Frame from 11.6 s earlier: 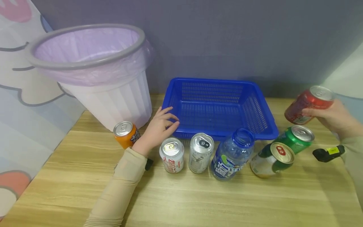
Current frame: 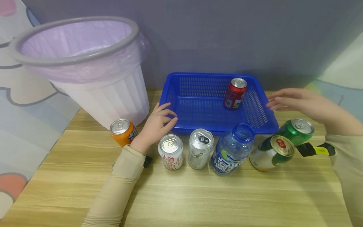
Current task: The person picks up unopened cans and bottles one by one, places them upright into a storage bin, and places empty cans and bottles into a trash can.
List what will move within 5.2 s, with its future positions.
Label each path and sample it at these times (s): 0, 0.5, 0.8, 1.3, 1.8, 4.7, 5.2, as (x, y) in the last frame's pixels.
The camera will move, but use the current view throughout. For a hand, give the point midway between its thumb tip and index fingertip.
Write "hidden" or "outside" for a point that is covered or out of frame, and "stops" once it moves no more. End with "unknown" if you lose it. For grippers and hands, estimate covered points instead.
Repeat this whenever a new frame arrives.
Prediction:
right hand: (277, 98) (281, 107) (289, 110) (302, 108) (316, 106) unknown

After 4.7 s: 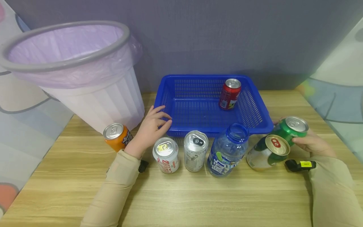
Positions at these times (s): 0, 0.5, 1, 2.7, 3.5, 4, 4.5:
green soda can: hidden (289, 129) (289, 126) (290, 126) (291, 123) (294, 121) (296, 114)

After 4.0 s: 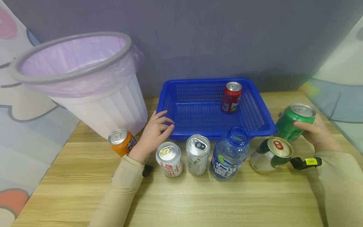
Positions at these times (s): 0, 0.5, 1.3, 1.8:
green soda can: (295, 123) (297, 116) (304, 106) hidden
right hand: (296, 115) (297, 108) (304, 96) unknown

